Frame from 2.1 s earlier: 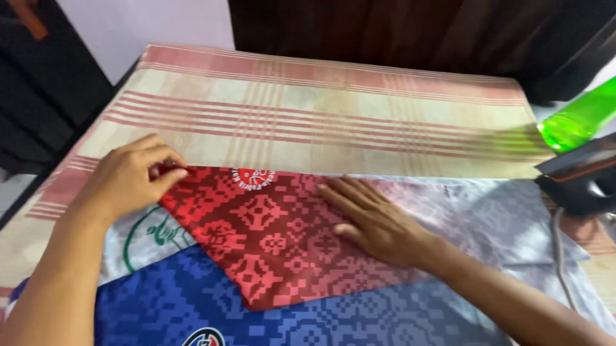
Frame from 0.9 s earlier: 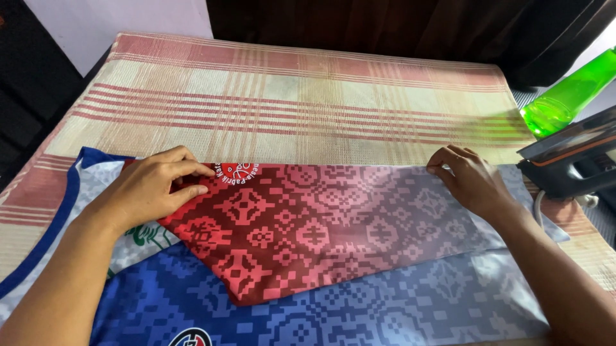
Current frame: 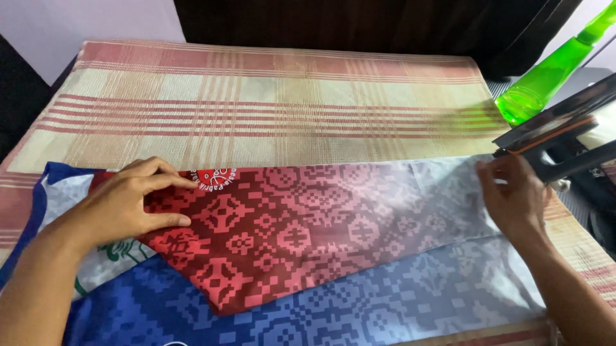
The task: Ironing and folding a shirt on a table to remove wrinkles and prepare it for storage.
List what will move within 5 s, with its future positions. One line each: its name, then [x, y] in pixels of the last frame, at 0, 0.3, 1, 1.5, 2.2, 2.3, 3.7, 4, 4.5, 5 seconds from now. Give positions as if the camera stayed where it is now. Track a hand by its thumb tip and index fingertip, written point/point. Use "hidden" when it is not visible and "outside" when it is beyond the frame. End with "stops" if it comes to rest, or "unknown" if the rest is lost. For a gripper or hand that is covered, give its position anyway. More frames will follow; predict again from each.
red, blue and white jersey: [274, 259] [273, 261] [267, 262] [258, 263] [259, 264] [260, 266] [251, 270] [248, 274] [214, 295] [211, 295]
clothes iron: [563, 135] [563, 135] [405, 188] [322, 196] [300, 183] [302, 180] [280, 228] [289, 238] [79, 318] [126, 294]
left hand: [187, 227]/[199, 191] [187, 215]/[191, 190] [174, 221]/[179, 192] [171, 223]/[176, 191] [170, 207]/[176, 188] [170, 207]/[176, 188] [171, 209]/[175, 187] [168, 208]/[174, 186] [160, 212]/[168, 189] [146, 209]/[146, 200]
right hand: [482, 162]/[490, 172] [566, 159]/[590, 169] [448, 159]/[441, 139] [375, 161]/[377, 153] [366, 161]/[372, 148] [365, 158]/[373, 146] [352, 209]/[359, 204] [356, 211]/[366, 198] [280, 215]/[297, 199] [283, 200]/[293, 190]

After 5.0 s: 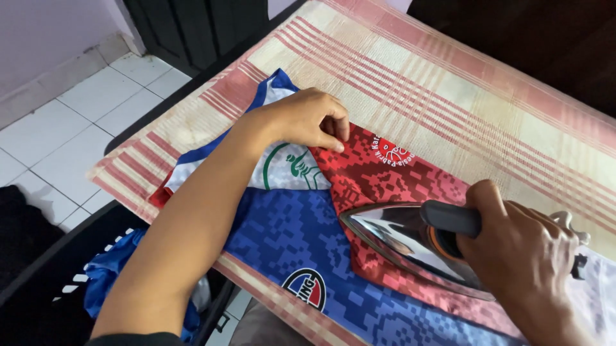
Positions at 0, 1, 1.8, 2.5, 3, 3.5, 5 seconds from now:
red, blue and white jersey: [346, 255] [391, 279] [386, 275] [383, 275] [376, 287] [363, 290] [346, 243]
clothes iron: [443, 245] [449, 247] [447, 245] [449, 252] [445, 260] [446, 266] [411, 218]
left hand: [340, 152]/[343, 144] [358, 283]/[366, 282] [370, 262]/[351, 267] [363, 270]/[356, 266] [363, 283]/[347, 271] [327, 165]/[315, 169] [301, 134]/[301, 124]
right hand: [462, 216]/[479, 213] [470, 219]/[482, 208] [473, 214]/[476, 207] [474, 220]/[479, 214] [461, 222]/[474, 222] [451, 226]/[472, 234] [422, 190]/[444, 190]

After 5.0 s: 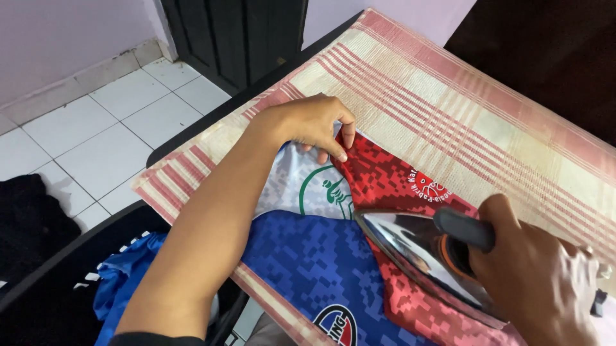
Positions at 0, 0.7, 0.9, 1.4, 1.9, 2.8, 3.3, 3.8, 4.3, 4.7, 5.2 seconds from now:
red, blue and white jersey: [380, 279] [381, 278] [382, 281] [383, 277] [386, 277] [386, 277] [389, 272] [388, 270] [390, 271] stops
clothes iron: [450, 259] [452, 265] [454, 271] [455, 271] [459, 271] [460, 272] [457, 248] [432, 233] stops
left hand: [344, 161]/[344, 151] [352, 165]/[349, 152] [354, 174]/[352, 161] [355, 170]/[354, 170] [347, 181]/[356, 170] [358, 166]/[354, 166] [346, 149]/[348, 128] [349, 157]/[352, 137] [351, 157]/[356, 138] [351, 158]/[356, 138] [357, 152]/[355, 139]
right hand: [466, 232]/[489, 234] [467, 242]/[489, 234] [475, 250]/[492, 244] [486, 259]/[490, 243] [478, 252]/[504, 251] [492, 263]/[491, 247] [486, 239]/[495, 228] [456, 217]/[465, 211] [453, 206]/[460, 201] [451, 216]/[461, 210] [458, 216]/[455, 210]

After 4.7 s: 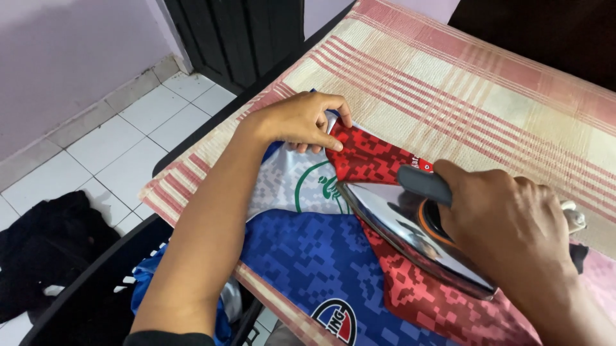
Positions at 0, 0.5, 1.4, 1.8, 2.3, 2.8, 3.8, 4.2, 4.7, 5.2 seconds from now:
red, blue and white jersey: [388, 264] [390, 266] [388, 270] [388, 269] [380, 271] [374, 271] [375, 274] [372, 277] [377, 277] [413, 305]
clothes iron: [426, 224] [425, 223] [427, 229] [450, 243] [473, 266] [465, 266] [464, 269] [467, 273] [468, 271] [476, 276]
left hand: [339, 151]/[345, 131] [345, 145]/[344, 132] [345, 149]/[344, 135] [344, 164]/[341, 153] [338, 164]/[342, 163] [338, 164]/[340, 162] [344, 161]/[342, 160] [340, 163]/[342, 162] [350, 158]/[350, 154] [390, 326]/[412, 318]
right hand: [444, 203]/[456, 196] [452, 203]/[450, 197] [462, 207]/[457, 201] [468, 229]/[461, 234] [511, 252]/[483, 256] [489, 256]/[486, 241] [483, 259]/[481, 261] [489, 265]/[477, 257] [474, 259]/[498, 259] [479, 258]/[491, 249]

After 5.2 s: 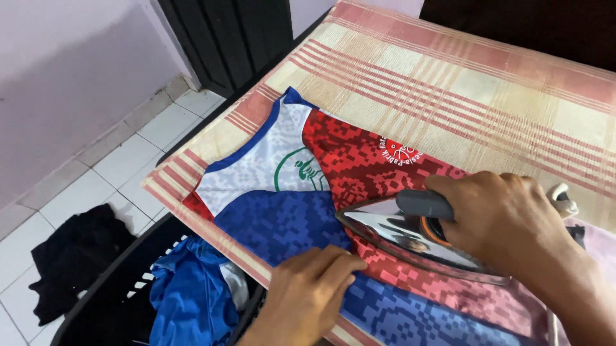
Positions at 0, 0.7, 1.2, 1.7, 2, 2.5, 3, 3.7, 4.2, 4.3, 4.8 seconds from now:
red, blue and white jersey: [371, 258] [379, 261] [382, 261] [379, 261] [379, 261] [383, 262] [381, 265] [364, 236] [364, 230] [364, 233] [369, 238]
clothes iron: [426, 231] [430, 232] [430, 232] [429, 234] [428, 233] [427, 233] [428, 238] [437, 256] [437, 254] [436, 257] [414, 203]
left hand: [346, 273]/[363, 264] [356, 270]/[363, 260] [378, 269]/[357, 269] [364, 255]/[348, 273] [368, 257]/[346, 282] [372, 255]/[349, 259] [368, 257]/[344, 288] [318, 174]/[299, 193] [309, 90]/[292, 102] [308, 100]/[293, 106] [293, 115]/[293, 113]
right hand: [426, 213]/[440, 206] [443, 214]/[435, 203] [439, 212]/[427, 193] [437, 217]/[434, 203] [439, 214]/[432, 201] [433, 213]/[435, 204] [436, 219]/[438, 214] [465, 243]/[443, 235] [462, 240]/[433, 243] [470, 242]/[437, 248] [443, 185]/[442, 182]

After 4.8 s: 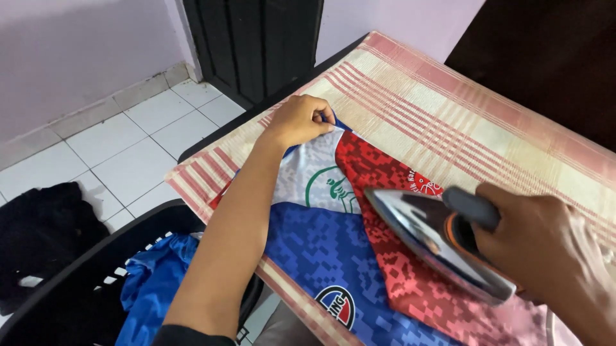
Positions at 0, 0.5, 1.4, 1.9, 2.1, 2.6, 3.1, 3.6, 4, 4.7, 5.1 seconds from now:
clothes iron: [452, 238] [394, 186] [401, 185] [395, 185] [395, 188] [398, 194] [400, 190] [405, 192] [392, 186] [385, 183] [385, 185]
left hand: [331, 130]/[332, 128] [326, 122]/[330, 127] [322, 122]/[334, 118] [334, 126]/[332, 123] [330, 123]/[332, 123] [339, 130]/[328, 124] [335, 130]/[333, 117] [339, 137]/[332, 116] [332, 130]/[337, 117] [332, 120]/[333, 124] [332, 122]/[332, 126]
right hand: [485, 226]/[483, 222] [412, 164]/[409, 160] [390, 145]/[395, 124] [382, 143]/[385, 120] [382, 145]/[387, 122] [389, 148]/[393, 128] [388, 143]/[395, 127] [396, 146]/[399, 126] [382, 145]/[384, 121] stops

